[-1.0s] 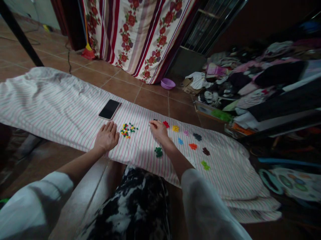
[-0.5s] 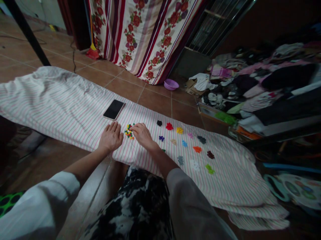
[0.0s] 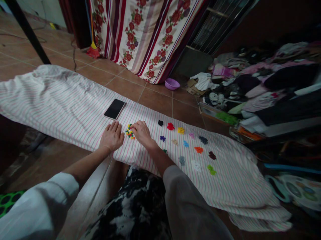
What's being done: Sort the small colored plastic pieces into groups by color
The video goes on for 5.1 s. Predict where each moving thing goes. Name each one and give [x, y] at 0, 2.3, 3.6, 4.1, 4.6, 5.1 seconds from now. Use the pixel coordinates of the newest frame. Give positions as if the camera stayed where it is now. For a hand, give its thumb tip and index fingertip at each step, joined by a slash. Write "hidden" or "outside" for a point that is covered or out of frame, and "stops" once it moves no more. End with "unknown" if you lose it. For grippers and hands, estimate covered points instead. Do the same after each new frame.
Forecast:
small red plastic piece: [131, 127] [174, 128] [173, 128] hidden hidden hidden
right hand: [132, 128]/[130, 129] [173, 130]/[172, 128] [173, 130]/[169, 128] [165, 127]/[161, 126] [138, 128]/[134, 128] [134, 126]/[131, 126]

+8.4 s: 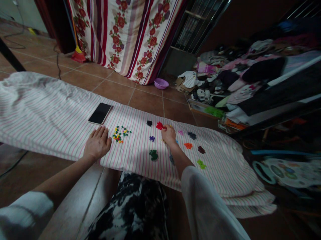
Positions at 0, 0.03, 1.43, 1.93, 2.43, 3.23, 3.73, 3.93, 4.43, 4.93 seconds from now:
small red plastic piece: hidden hidden hidden hidden [121, 138] [121, 134] [134, 132] [143, 129] [160, 128] hidden
right hand: [164, 130]/[162, 127] [164, 130]/[162, 127] [156, 133]/[151, 130] [124, 142]/[121, 139] [121, 139]/[119, 138] [121, 137]/[119, 137] [132, 135]/[131, 132] [144, 133]/[141, 130] [161, 130]/[158, 129] [160, 133]/[155, 132]

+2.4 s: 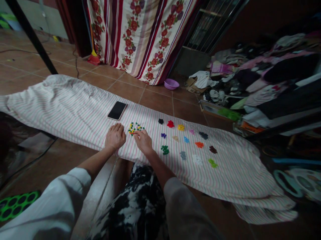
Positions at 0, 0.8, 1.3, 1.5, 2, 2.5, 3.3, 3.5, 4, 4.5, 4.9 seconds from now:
small red plastic piece: [135, 133] [135, 130] [147, 128] [155, 127] [171, 127] hidden hidden hidden hidden hidden hidden
small dark green plastic piece: hidden hidden [144, 128] [144, 128] [144, 128] [144, 128] [144, 128] [143, 128] [142, 127] [143, 129] [161, 138]
right hand: [135, 135]/[133, 134] [135, 132]/[134, 132] [145, 131]/[144, 129] [156, 131]/[153, 127] [172, 129]/[169, 128] [171, 132]/[166, 131] [150, 129]/[146, 129] [144, 129]/[141, 127] [143, 130]/[141, 128] [145, 131]/[142, 130] [162, 140]/[159, 139]

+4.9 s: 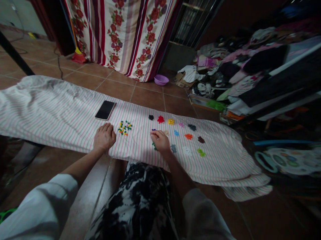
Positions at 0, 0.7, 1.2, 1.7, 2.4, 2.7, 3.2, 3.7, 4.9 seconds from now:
small dark green plastic piece: [151, 133] [154, 145] hidden hidden hidden hidden hidden hidden hidden
right hand: [152, 135]/[149, 135] [150, 143]/[149, 144] [148, 143]/[147, 144] [149, 143]/[147, 143] [152, 141]/[150, 137] [172, 145]/[171, 141] [167, 146]/[162, 144] [166, 147]/[163, 145] [181, 151]/[179, 148]

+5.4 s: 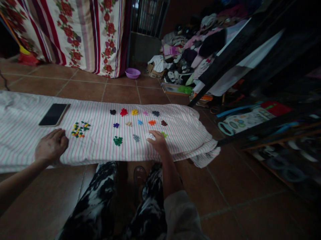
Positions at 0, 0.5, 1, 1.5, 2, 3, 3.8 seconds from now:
left hand: [65, 137]/[65, 133] [56, 130]/[56, 128] [146, 144]/[147, 134] [148, 140]/[147, 137] [148, 141]/[147, 137] [148, 140]/[148, 138] [162, 139]/[163, 137]
right hand: [148, 139]/[147, 133] [147, 140]/[147, 133] [147, 143]/[148, 133] [150, 143]/[148, 134] [150, 143]/[149, 135] [154, 140]/[151, 133] [166, 139]/[164, 134]

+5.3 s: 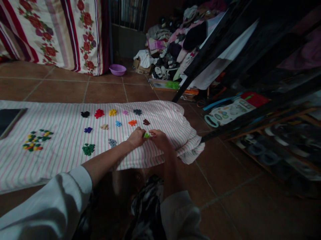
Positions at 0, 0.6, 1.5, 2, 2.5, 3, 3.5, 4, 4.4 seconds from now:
left hand: [145, 138]/[146, 137] [129, 128]/[130, 128] [130, 126]/[131, 123] [84, 142]/[88, 139] [22, 199]/[32, 190] [36, 186]/[46, 178] [36, 180]/[48, 173] [73, 142]/[75, 135] [87, 134]/[89, 128]
right hand: [151, 137]/[148, 134] [138, 127]/[135, 121] [139, 124]/[135, 118] [127, 121]/[122, 119] [120, 123]/[114, 121] [104, 125]/[99, 125] [66, 140]/[59, 143] [93, 130]/[82, 125] [93, 129]/[86, 126]

